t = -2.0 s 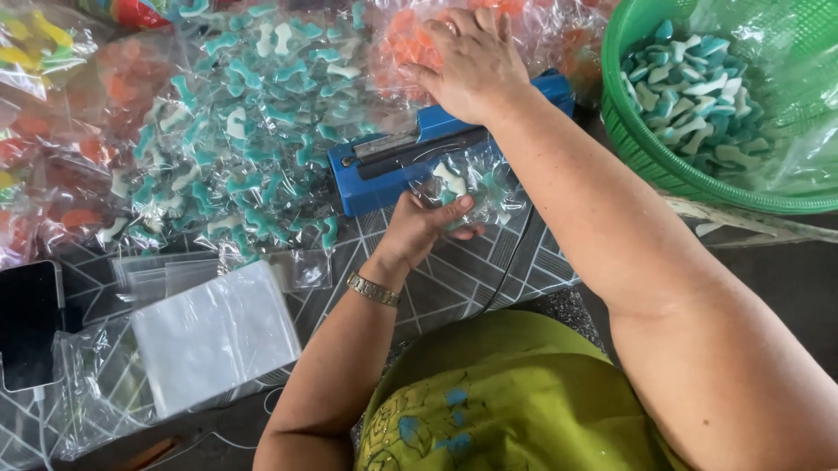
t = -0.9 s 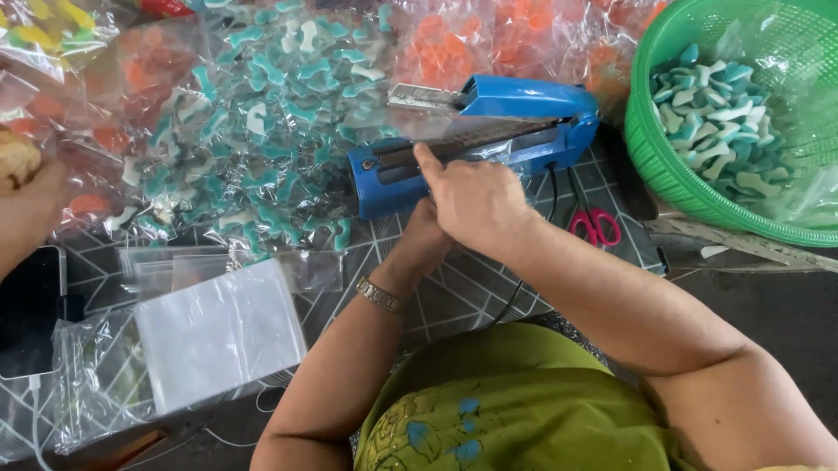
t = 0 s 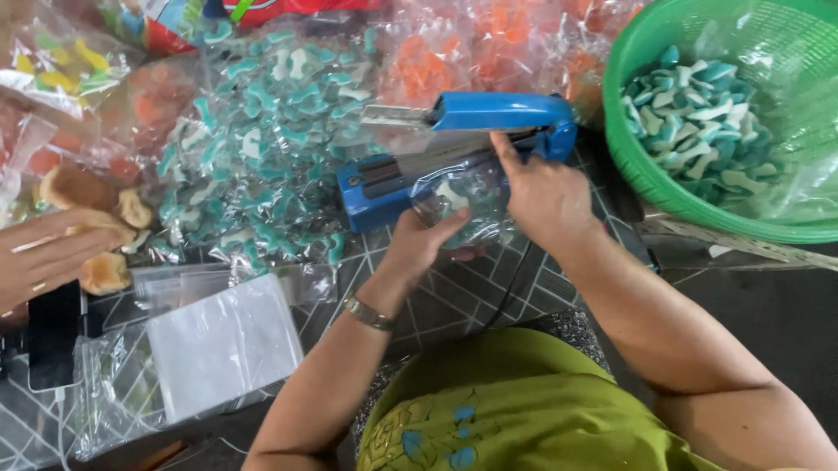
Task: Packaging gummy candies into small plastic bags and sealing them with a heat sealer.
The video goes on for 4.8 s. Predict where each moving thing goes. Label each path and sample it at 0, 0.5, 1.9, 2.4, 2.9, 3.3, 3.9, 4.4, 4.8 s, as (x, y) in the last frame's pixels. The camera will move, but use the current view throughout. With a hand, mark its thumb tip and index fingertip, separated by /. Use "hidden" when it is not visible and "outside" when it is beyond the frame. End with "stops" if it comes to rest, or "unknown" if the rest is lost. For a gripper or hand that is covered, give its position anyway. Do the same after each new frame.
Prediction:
small clear bag filled with teal gummies: (462, 199) (483, 231) (460, 208) (475, 191) (481, 197) stops
left hand: (464, 211)/(460, 210) (499, 274)/(490, 246) (454, 207)/(448, 209) (474, 195)/(473, 198) (480, 200)/(478, 200) (480, 202)/(472, 201) stops
right hand: (527, 182)/(497, 133) (552, 192)/(523, 183) (504, 72)/(503, 55) (419, 67)/(415, 39) (407, 87)/(410, 36) (401, 94)/(420, 50) (402, 96)/(416, 46) stops

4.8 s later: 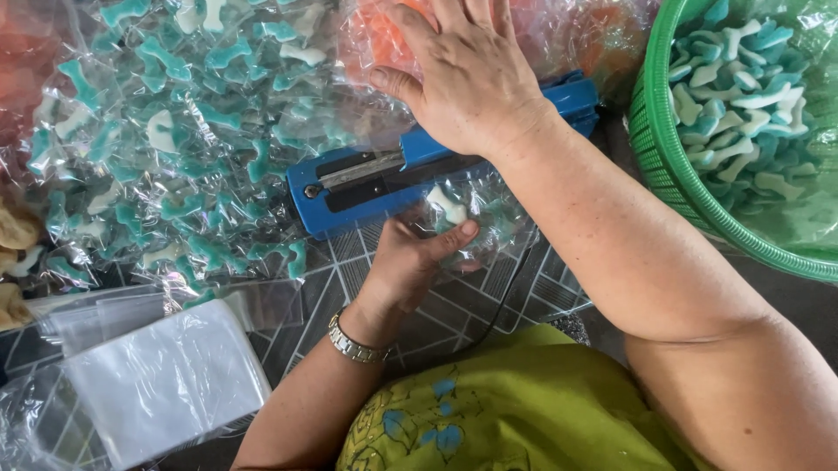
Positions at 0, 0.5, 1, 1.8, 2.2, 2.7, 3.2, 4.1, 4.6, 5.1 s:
small clear bag filled with teal gummies: (477, 216) (474, 217) (473, 206) (489, 167) (462, 208) (471, 213) (481, 285) (452, 256) (440, 268) hidden
left hand: (474, 227)/(462, 217) (474, 225)/(467, 219) (474, 228)/(470, 221) (473, 233)/(460, 225) (482, 225)/(470, 212) (494, 263)/(473, 183) (469, 289)/(445, 261) (443, 307)/(419, 257) (417, 312)/(410, 333) (361, 316)/(367, 283)
right hand: (367, 75)/outside (372, 72)/(396, 3) outside (420, 216)/(377, 164) (526, 191)/(492, 135) (543, 201)/(536, 163) (533, 254)/(515, 255) (448, 312)/(447, 283) (450, 341)/(431, 296) outside

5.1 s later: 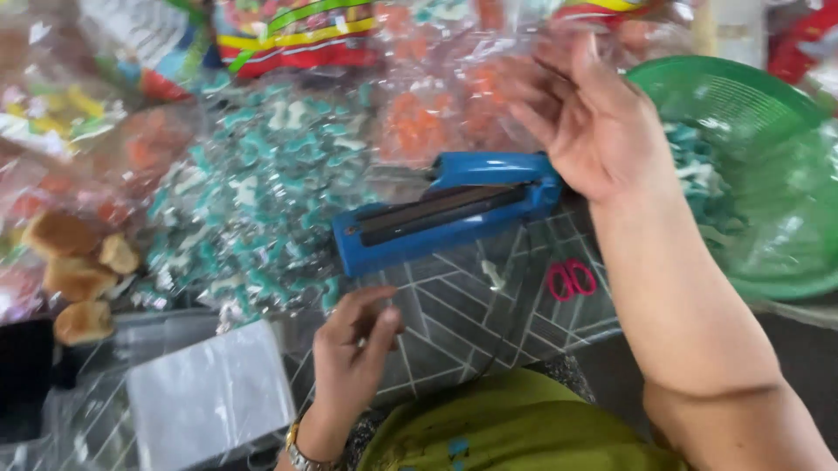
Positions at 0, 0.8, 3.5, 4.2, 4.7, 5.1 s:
left hand: (387, 312)/(392, 292) (97, 332)/(111, 326) unknown
right hand: (575, 65)/(537, 73) (436, 371)/(418, 368) (437, 349)/(422, 350) (435, 352)/(422, 351) (436, 350)/(423, 351) (371, 344)/(409, 345)

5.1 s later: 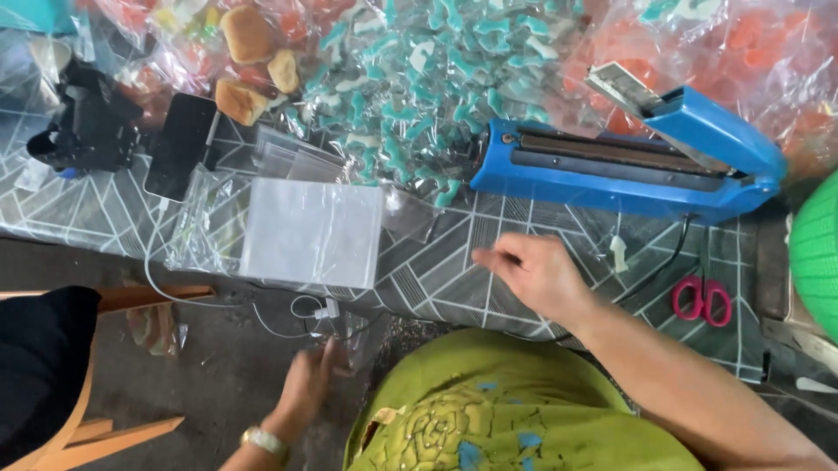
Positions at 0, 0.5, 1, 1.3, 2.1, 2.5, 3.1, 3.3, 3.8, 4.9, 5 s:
small clear plastic bag: hidden hidden hidden hidden (317, 227) (416, 239) (524, 227) (518, 236) (475, 271) (471, 245) (479, 248)
left hand: (335, 339)/(350, 366) (385, 348)/(394, 353) (337, 116)/(350, 124) (362, 239)/(338, 221) (400, 290)/(358, 223) (388, 258)/(396, 239) (452, 208)/(459, 211) (439, 209)/(449, 229) (533, 326)/(543, 266) (469, 216)/(478, 214) (478, 220)/(491, 217)
right hand: (476, 260)/(508, 279) (463, 254)/(433, 259) (513, 255)/(494, 248) (454, 268)/(432, 253) (369, 247)/(363, 248) (458, 249)/(453, 262) (597, 233)/(587, 234) (598, 231)/(584, 238) (555, 287)/(523, 262) (506, 176)/(513, 165) (477, 123)/(475, 109)

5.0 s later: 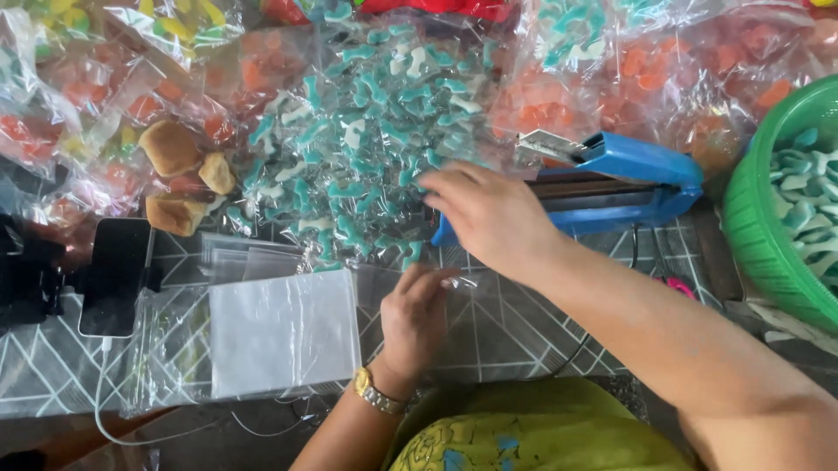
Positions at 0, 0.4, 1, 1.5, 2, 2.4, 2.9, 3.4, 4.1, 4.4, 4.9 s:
small clear plastic bag: (456, 307) (467, 308) (472, 320) (501, 337) (525, 340) (540, 335) (538, 331) (540, 327) (528, 300) (524, 291) (536, 299)
wrapped teal and white gummy: hidden hidden (486, 232) (597, 256) (597, 268) (548, 270) (601, 212) (541, 258) (525, 260) (533, 280) (545, 311)
left hand: (448, 280)/(459, 274) (461, 286)/(464, 283) (440, 277)/(450, 280) (461, 280)/(475, 280) (480, 282)/(499, 263) (494, 275)/(503, 252) (500, 283)/(509, 265) (503, 287)/(503, 246) (481, 264)/(505, 270) (480, 265)/(502, 263) (541, 330)/(549, 278)
right hand: (424, 197)/(419, 183) (382, 138)/(355, 143) (490, 213)/(465, 205) (598, 228)/(583, 233) (591, 259)/(594, 248) (549, 278)/(544, 254) (613, 210)/(609, 192) (545, 265)/(547, 248) (547, 257)/(536, 250) (523, 326)/(516, 239) (513, 317)/(541, 275)

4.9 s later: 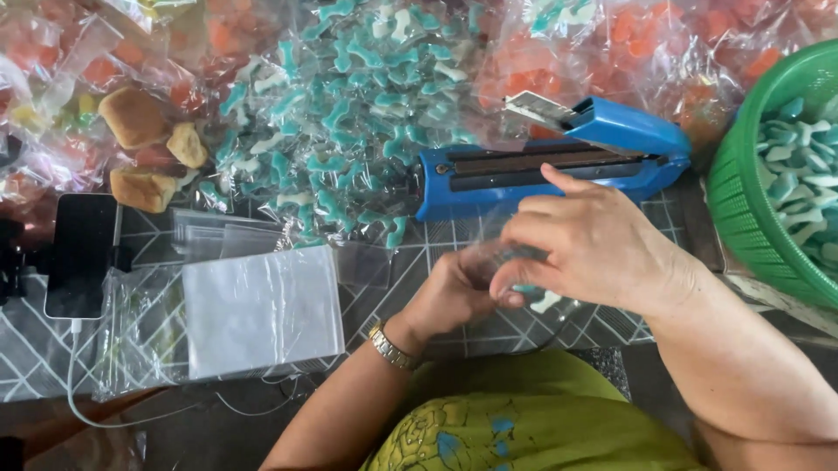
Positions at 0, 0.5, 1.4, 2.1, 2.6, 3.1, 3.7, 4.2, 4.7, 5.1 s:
small clear plastic bag: (517, 272) (521, 233) (531, 267) (518, 245) (513, 258) (513, 254) (511, 239) (496, 250) (503, 265) (485, 264)
wrapped teal and white gummy: (526, 285) (526, 282) (526, 277) (515, 256) hidden hidden hidden hidden hidden hidden
wrapped teal and white gummy: hidden hidden (507, 205) (543, 229) (530, 248) (518, 247) (519, 240) hidden hidden hidden
wrapped teal and white gummy: hidden hidden hidden hidden hidden hidden (567, 246) (500, 241) hidden hidden
left hand: (521, 303)/(530, 251) (518, 287)/(520, 258) (519, 293)/(526, 240) (511, 271)/(506, 219) (509, 276)/(508, 221) (506, 275)/(505, 217) (507, 276)/(504, 218) (507, 284)/(500, 226) (512, 289)/(513, 232) (511, 290)/(496, 266)
right hand: (493, 289)/(521, 247) (366, 235)/(362, 215) (512, 203)/(493, 191) (538, 277)/(527, 200) (537, 253)/(551, 249) (539, 289)/(507, 212) (561, 262)/(558, 243) (565, 253)/(509, 251) (518, 266)/(505, 234) (389, 174)/(373, 120)

